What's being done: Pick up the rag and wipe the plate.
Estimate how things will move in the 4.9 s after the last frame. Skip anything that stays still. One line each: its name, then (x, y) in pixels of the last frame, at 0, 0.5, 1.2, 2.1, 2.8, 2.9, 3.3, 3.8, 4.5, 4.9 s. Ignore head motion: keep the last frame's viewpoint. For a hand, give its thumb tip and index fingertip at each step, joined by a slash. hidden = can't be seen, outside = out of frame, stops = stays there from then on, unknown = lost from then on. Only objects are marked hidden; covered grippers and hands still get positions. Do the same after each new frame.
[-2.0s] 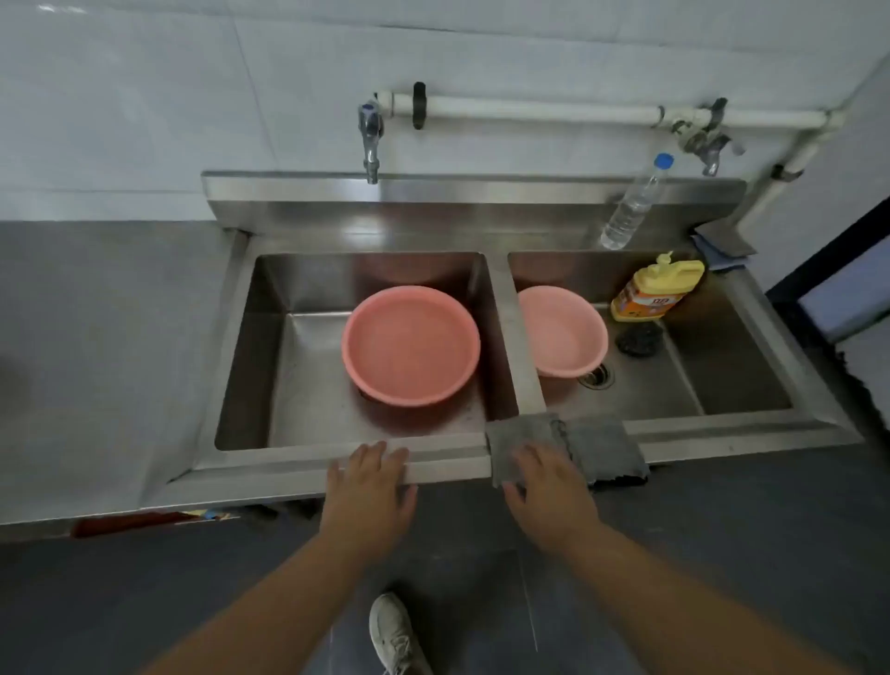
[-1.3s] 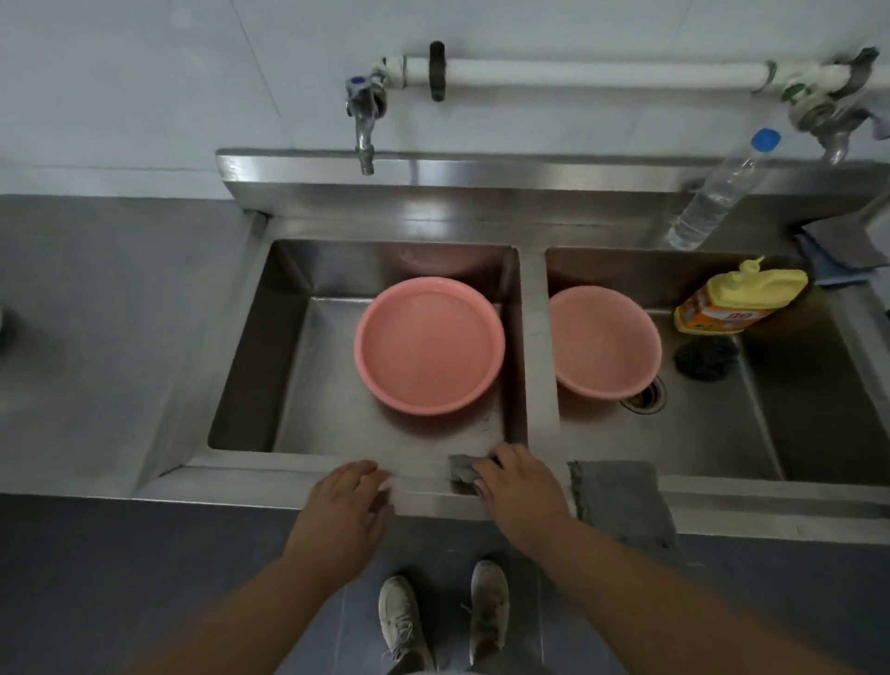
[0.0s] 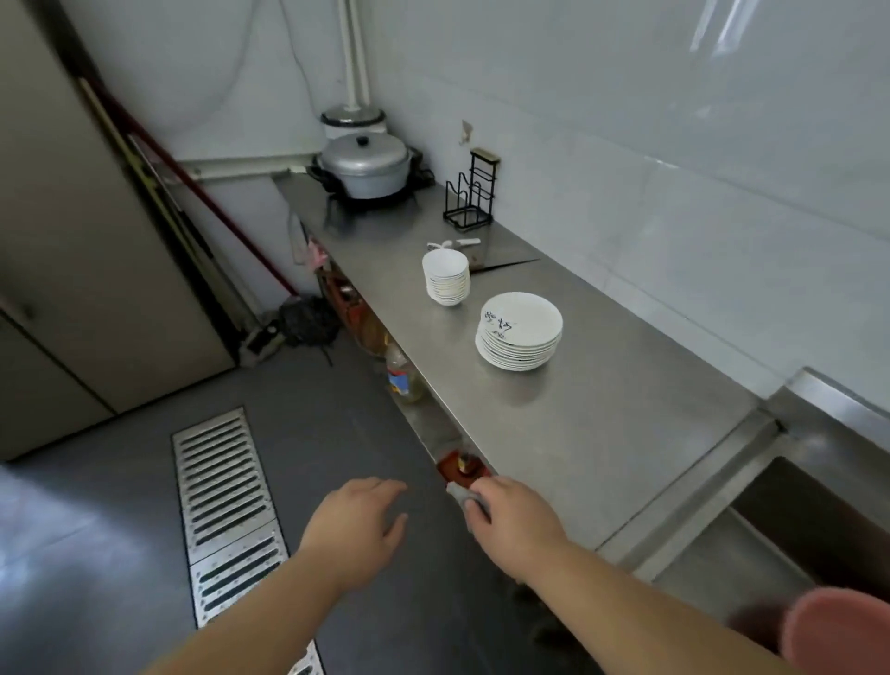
gray rag: (466, 497) (438, 390) (532, 305) (547, 329) (558, 312) (562, 320) (578, 393) (570, 417) (558, 396) (528, 393)
white plate with black calligraphy: (521, 319) (521, 319) (521, 319) (516, 315) (520, 300) (522, 307) (534, 376) (529, 403) stops
left hand: (403, 514)/(404, 488) (384, 400)/(387, 382) (465, 310)/(468, 299) (490, 303)/(500, 295) (491, 292)/(499, 277) (492, 299)/(500, 283) (504, 363)/(513, 348) (497, 391)/(506, 381) (496, 395)/(518, 380) (494, 393)/(519, 378)
right hand: (465, 498)/(471, 506) (439, 393)/(449, 406) (531, 312)/(532, 320) (539, 336)/(564, 331) (553, 320)/(563, 313) (558, 327)/(567, 320) (573, 398)/(591, 398) (568, 423)/(577, 421) (507, 395)/(543, 388) (486, 401)/(511, 395)

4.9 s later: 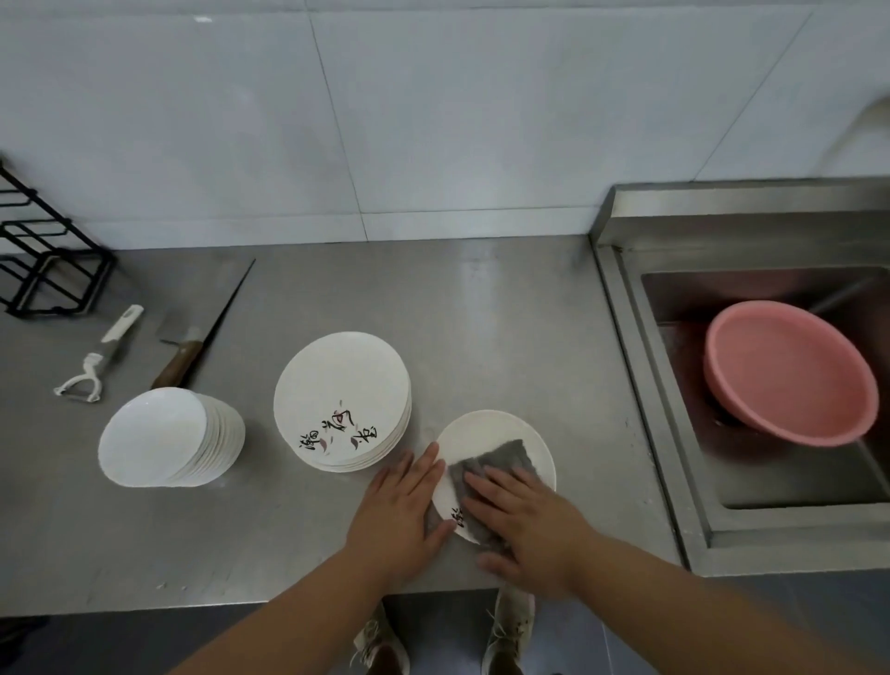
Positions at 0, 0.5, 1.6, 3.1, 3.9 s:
gray rag: (492, 480) (504, 491) (553, 471) (551, 464) (544, 482)
left hand: (452, 517)/(441, 455) (453, 518)/(441, 458) (460, 527)/(434, 482) (459, 539)/(454, 501) (472, 556)/(463, 506)
right hand: (473, 554)/(462, 489) (487, 556)/(478, 494) (513, 511)/(528, 459) (515, 500)/(525, 453) (512, 529)/(517, 471)

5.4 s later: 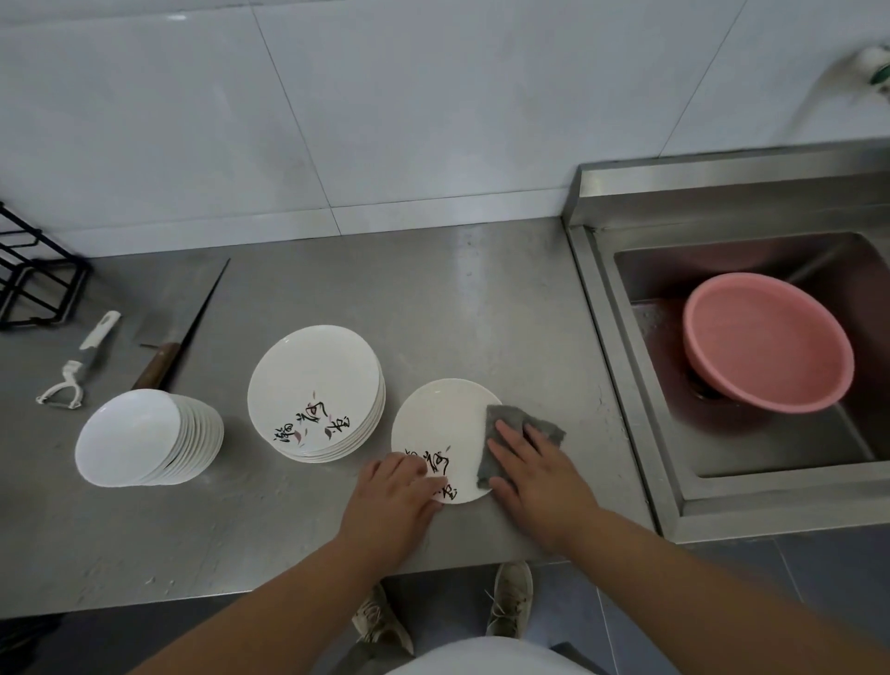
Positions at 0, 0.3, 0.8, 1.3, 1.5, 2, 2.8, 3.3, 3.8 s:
gray rag: (517, 438) (501, 482) (536, 495) (528, 482) (535, 408) (590, 291) (472, 227) (508, 225) (535, 251)
white plate with black calligraphy: (451, 441) (453, 442) (452, 445) (465, 429) (482, 360) (447, 304) (425, 232) (434, 226) (425, 201)
left hand: (437, 507)/(439, 487) (441, 507)/(442, 487) (429, 479)/(409, 438) (437, 429)/(408, 436) (401, 339)/(404, 376) (376, 294)/(379, 258) (342, 217)/(352, 161) (348, 214)/(357, 150) (327, 201)/(337, 130)
right hand: (488, 477)/(492, 439) (494, 525)/(478, 498) (496, 427)/(519, 442) (518, 402)/(520, 431) (563, 337)/(537, 373) (585, 244)/(590, 220) (426, 338)/(439, 202) (472, 309)/(517, 176) (504, 319)/(570, 175)

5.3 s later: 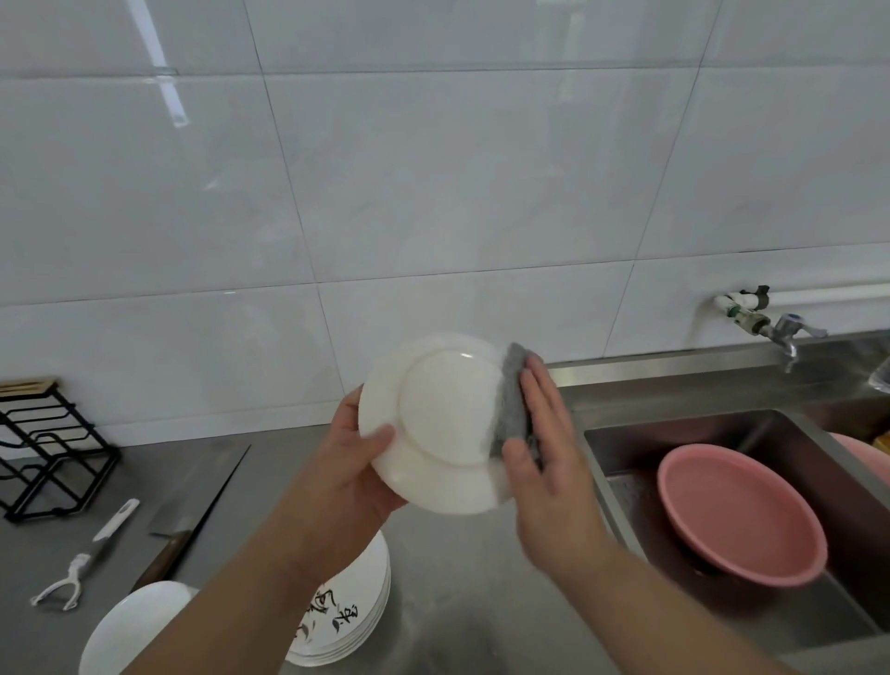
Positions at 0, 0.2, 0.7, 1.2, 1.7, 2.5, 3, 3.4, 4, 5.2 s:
gray rag: (513, 404) (499, 391) (487, 406) (480, 410) (467, 445) (488, 400) (543, 548) (674, 647) (681, 672) (539, 595)
white plate with black calligraphy: (444, 423) (436, 422) (429, 387) (424, 398) (432, 396) (468, 417) (483, 476) (537, 580) (561, 585) (548, 540)
left hand: (405, 428)/(402, 387) (383, 413)/(392, 377) (387, 403)/(384, 365) (384, 414)/(380, 372) (408, 423)/(385, 375) (452, 441)/(437, 398) (456, 498)/(448, 454) (515, 578)/(510, 545) (521, 577)/(529, 582) (389, 581)/(383, 570)
right hand: (504, 433)/(520, 370) (513, 400)/(507, 358) (457, 443)/(517, 362) (462, 449)/(500, 373) (433, 487)/(498, 407) (440, 466)/(444, 385) (567, 511)/(551, 506) (607, 550)/(605, 587) (620, 596)/(613, 589) (493, 551)/(495, 541)

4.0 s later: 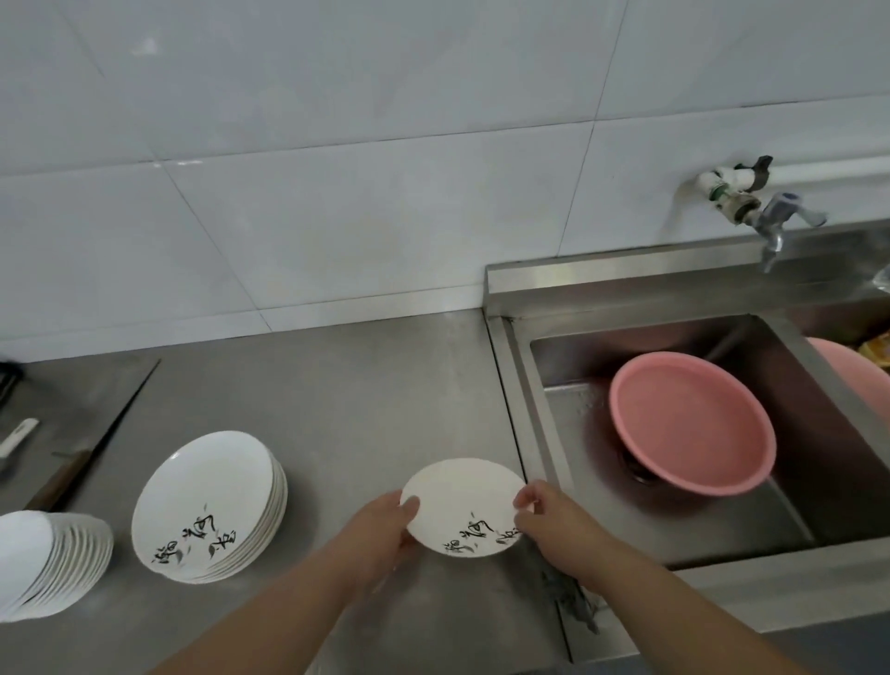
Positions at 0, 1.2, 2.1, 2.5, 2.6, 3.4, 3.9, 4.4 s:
gray rag: (570, 596) (426, 524) (282, 565) (265, 593) (293, 611) (441, 651) (375, 564) (338, 601)
white plate with black calligraphy: (466, 507) (464, 459) stops
white plate with black calligraphy: (203, 504) (203, 504) (194, 504) (188, 520) (207, 545) (353, 595) (353, 590) (350, 588)
left hand: (415, 503)/(427, 506) (258, 513)/(255, 500) (142, 528)/(133, 503) (135, 529)/(116, 505) (139, 551)/(128, 538) (304, 642)/(296, 597) (305, 633)/(298, 561) (306, 632)/(295, 562)
right hand: (522, 521)/(518, 512) (378, 481)/(389, 467) (238, 509)/(265, 466) (257, 521)/(266, 512) (282, 532)/(287, 535) (399, 586)/(415, 569) (336, 648)/(362, 576) outside/(312, 601)

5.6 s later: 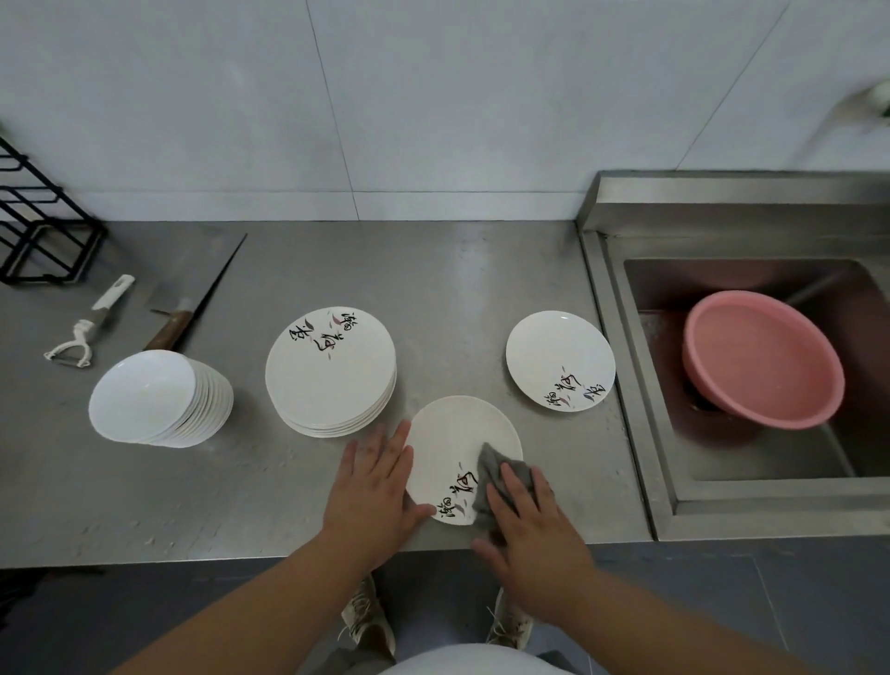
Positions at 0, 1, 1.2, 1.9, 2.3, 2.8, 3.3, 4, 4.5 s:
gray rag: (501, 483) (490, 466) (498, 440) (499, 480) (497, 472) (510, 468) (499, 463) (526, 501) (541, 412)
white plate with black calligraphy: (463, 459) (453, 454) (449, 445) (458, 454) (460, 446) (469, 451) (463, 443) (471, 451) (494, 377)
left hand: (434, 500)/(411, 444) (435, 521)/(418, 484) (425, 509)/(416, 487) (447, 523)/(436, 492) (436, 510)/(420, 482) (434, 504)/(428, 486) (446, 501)/(438, 492) (442, 461)/(419, 448) (406, 350)/(427, 384)
right hand: (474, 530)/(489, 476) (476, 507)/(484, 457) (476, 478)/(486, 438) (476, 532)/(484, 474) (471, 525)/(486, 469) (478, 517)/(497, 466) (485, 502)/(491, 476) (509, 448)/(533, 450) (582, 357)/(559, 377)

